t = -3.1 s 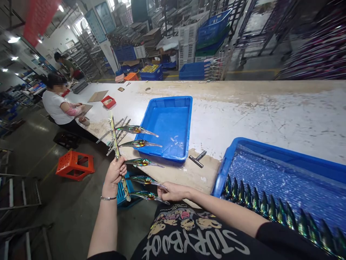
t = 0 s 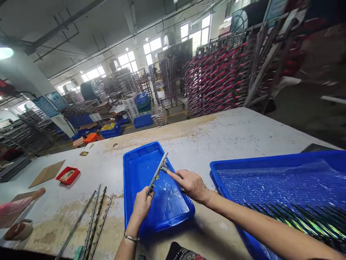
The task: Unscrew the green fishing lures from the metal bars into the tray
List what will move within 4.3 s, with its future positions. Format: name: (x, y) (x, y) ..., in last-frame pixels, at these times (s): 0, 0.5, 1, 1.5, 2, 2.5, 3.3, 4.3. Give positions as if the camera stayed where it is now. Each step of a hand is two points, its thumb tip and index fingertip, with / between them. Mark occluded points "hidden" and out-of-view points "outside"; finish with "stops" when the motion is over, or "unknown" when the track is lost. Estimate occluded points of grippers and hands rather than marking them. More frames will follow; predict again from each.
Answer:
metal clamp bar with wing nuts: (157, 175) (151, 174) (146, 172) (151, 174) (146, 175) (142, 180) (145, 176) (143, 182)
T-shaped socket wrench: (173, 176) (164, 176) (164, 188) (160, 192) (158, 197) (158, 198) (160, 194) (159, 199)
green fishing lure: (158, 167) (160, 163) (152, 161) (159, 163) (155, 159) (150, 159) (152, 160) (148, 156)
left hand: (152, 192)/(153, 197) (150, 188)/(151, 192) (148, 186)/(149, 190) (152, 189)/(153, 193) (150, 188)/(152, 188) (149, 189)/(150, 188) (149, 188)/(151, 190) (143, 186)/(149, 187)
right hand: (175, 184)/(168, 174) (166, 173)/(166, 178) (163, 183)/(165, 188) (159, 196)/(155, 188) (161, 192)/(160, 195) (160, 193)/(155, 196) (161, 190)/(160, 194) (160, 193)/(159, 199)

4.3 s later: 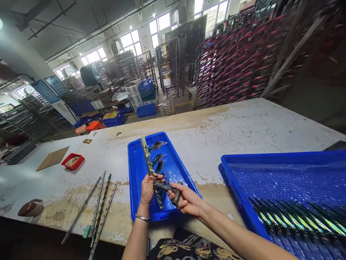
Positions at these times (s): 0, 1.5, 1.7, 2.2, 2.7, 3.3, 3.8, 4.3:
metal clamp bar with wing nuts: (151, 171) (153, 172) (151, 172) (147, 169) (143, 169) (142, 169) (147, 171) (141, 168)
T-shaped socket wrench: (169, 189) (167, 189) (171, 192) (170, 195) (170, 200) stops
green fishing lure: (157, 145) (159, 147) (158, 148) (153, 142) (147, 142) (145, 142) (150, 144) (141, 142)
green fishing lure: (157, 159) (159, 160) (158, 161) (155, 156) (151, 155) (150, 156) (152, 157) (146, 155)
green fishing lure: (159, 167) (158, 168) (158, 169) (157, 164) (154, 163) (154, 163) (156, 165) (151, 161)
green fishing lure: hidden hidden hidden (162, 185) (159, 174) (159, 174) (160, 183) (157, 174)
green fishing lure: hidden hidden hidden hidden (163, 182) (162, 184) (163, 191) (161, 181)
left hand: (152, 176)/(157, 176) (153, 174)/(158, 176) (151, 173)/(156, 175) (148, 172)/(153, 172) (145, 175)/(151, 173) (143, 175)/(149, 173) (146, 168)/(151, 170) (142, 173)/(149, 172)
right hand: (168, 183)/(168, 189) (169, 195)/(161, 189) (168, 190)/(166, 191) (168, 190)/(170, 198) (172, 194)/(166, 197) (169, 195)/(168, 201) (169, 198)/(168, 199) (173, 195)/(169, 197)

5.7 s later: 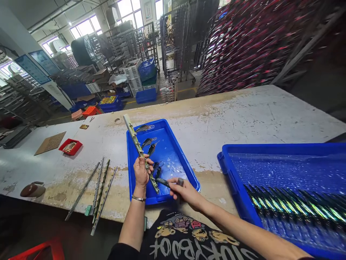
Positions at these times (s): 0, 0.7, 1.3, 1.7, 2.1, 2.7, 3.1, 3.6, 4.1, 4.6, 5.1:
metal clamp bar with wing nuts: (142, 155) (139, 154) (137, 152) (139, 151) (139, 151) (141, 149) (150, 147) (171, 148) (173, 160) (178, 159) (171, 154)
T-shaped socket wrench: (171, 185) (171, 195) (174, 193) (173, 190) (177, 193) (171, 191) (209, 188) (213, 202) stops
green fishing lure: (144, 129) (139, 128) (135, 125) (139, 124) (137, 124) (143, 122) (162, 122) (199, 144) (201, 161) (208, 176) hidden
green fishing lure: (148, 142) (143, 141) (141, 138) (144, 138) (143, 138) (148, 136) (159, 136) (182, 152) (182, 168) (189, 166) (185, 161)
green fishing lure: (151, 149) (149, 149) (146, 145) (150, 145) (149, 145) (154, 144) (161, 145) (177, 159) (174, 171) (180, 172) (178, 172)
green fishing lure: (156, 166) (156, 167) (153, 163) (156, 164) (155, 164) (159, 163) (158, 162) (160, 167) (155, 173) (160, 179) (159, 183)
green fishing lure: (158, 173) (161, 175) (158, 169) (160, 171) (159, 171) (163, 170) (159, 170) (155, 173) (147, 177) (152, 184) (153, 192)
left hand: (141, 157)/(147, 157) (138, 151)/(144, 152) (135, 152)/(142, 152) (138, 151)/(144, 152) (137, 152)/(143, 153) (141, 151)/(147, 152) (150, 147)/(155, 150) (170, 151)/(170, 159) (169, 161)/(166, 169) (177, 160)/(173, 169) (169, 157)/(169, 166)
right hand: (169, 184)/(168, 185) (172, 197)/(165, 194) (174, 188)/(173, 191) (170, 191)/(168, 192) (174, 188)/(174, 193) (168, 192)/(165, 192) (203, 191)/(200, 183) (204, 163)/(202, 153) (195, 160)/(194, 161) (203, 156)/(198, 158) (196, 159)/(191, 155)

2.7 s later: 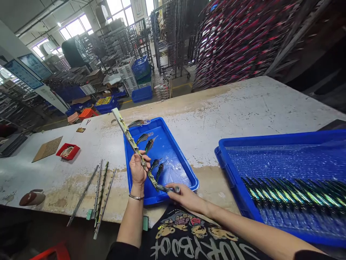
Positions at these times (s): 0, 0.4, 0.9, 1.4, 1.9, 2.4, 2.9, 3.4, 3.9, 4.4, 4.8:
metal clamp bar with wing nuts: (136, 150) (145, 147) (167, 147) (169, 160) (174, 158) (166, 154) (181, 157) (237, 153) (323, 149) outside outside
T-shaped socket wrench: (170, 190) (208, 184) (215, 198) stops
green fishing lure: (137, 123) (158, 120) (214, 143) (226, 168) (263, 201) hidden hidden hidden hidden hidden outside
green fishing lure: (143, 137) (157, 135) (193, 153) (196, 174) (211, 178) (202, 169) (259, 177) outside hidden hidden outside
green fishing lure: (149, 145) (159, 144) (187, 162) (184, 178) (198, 184) (194, 183) (221, 189) (317, 194) outside hidden outside
green fishing lure: (155, 164) (154, 163) (156, 167) (152, 174) (157, 180) (156, 185) (167, 186) (223, 193) (286, 183) outside outside
green fishing lure: (160, 170) (156, 170) (152, 174) (144, 179) (149, 186) (150, 194) (159, 194) (216, 200) (272, 185) outside outside
left hand: (137, 153)/(144, 153) (145, 148)/(151, 151) (165, 151)/(167, 158) (165, 161)/(164, 169) (173, 160)/(170, 168) (165, 157)/(166, 166) (180, 161)/(177, 170) (238, 162)/(222, 172) (317, 158)/(282, 173) outside outside
right hand: (167, 191)/(164, 191) (202, 187)/(199, 180) (200, 161)/(199, 151) (191, 158)/(190, 159) (198, 153)/(194, 156) (192, 157)/(187, 153) (200, 162)/(199, 164) (218, 175)/(213, 173) (298, 165)/(288, 169) outside outside

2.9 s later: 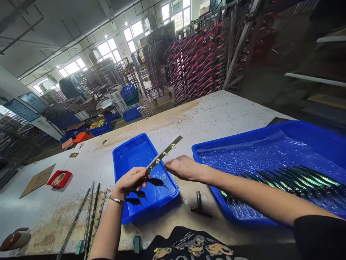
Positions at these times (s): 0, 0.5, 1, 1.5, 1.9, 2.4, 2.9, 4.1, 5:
metal clamp bar with wing nuts: (150, 167) (189, 156) (240, 141) (310, 108) (317, 112) (298, 115) (292, 118) (283, 123) (257, 116)
green fishing lure: hidden hidden hidden outside outside outside (344, 180) outside outside
green fishing lure: (169, 169) (222, 168) (286, 166) outside outside outside outside (339, 177) (339, 176)
green fishing lure: (156, 182) (185, 176) (264, 167) (345, 158) (339, 169) (341, 177) (333, 179) (328, 178) (328, 178)
green fishing lure: (139, 194) (174, 189) (206, 174) (336, 148) outside (317, 147) (306, 149) (288, 152) (285, 149)
green fishing lure: (133, 201) (168, 196) (197, 176) (337, 155) outside (322, 153) (309, 155) (291, 158) (296, 156)
left hand: (147, 170)/(150, 179) (177, 163)/(178, 174) (216, 153)/(209, 167) (315, 123)/(300, 142) (324, 122)/(311, 140) (295, 126)/(288, 141) (286, 129)/(280, 143) (270, 134)/(269, 145) (247, 127)/(247, 135)
right hand: (168, 169)/(169, 171) (179, 178)/(176, 177) (230, 161)/(228, 165) (323, 141)/(326, 145) (318, 158)/(320, 158) (318, 166)/(323, 166) (315, 170)/(321, 169) (314, 161)/(316, 159) (331, 171)/(330, 167)

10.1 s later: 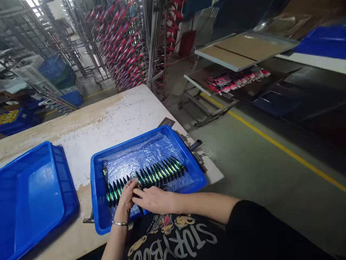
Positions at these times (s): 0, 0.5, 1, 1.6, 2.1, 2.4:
green fishing lure: (136, 185) (169, 153) (170, 150) (168, 147) (168, 145) (167, 143)
left hand: (138, 178)/(137, 182) (162, 138)/(159, 142) (167, 142)/(165, 140) (162, 142)/(161, 139) (160, 140)/(160, 136) (158, 143)/(159, 136)
right hand: (144, 202)/(138, 201) (199, 196)/(188, 198) (201, 191)/(197, 194) (193, 184)/(187, 186) (176, 159)/(172, 155) (165, 152)/(165, 145)

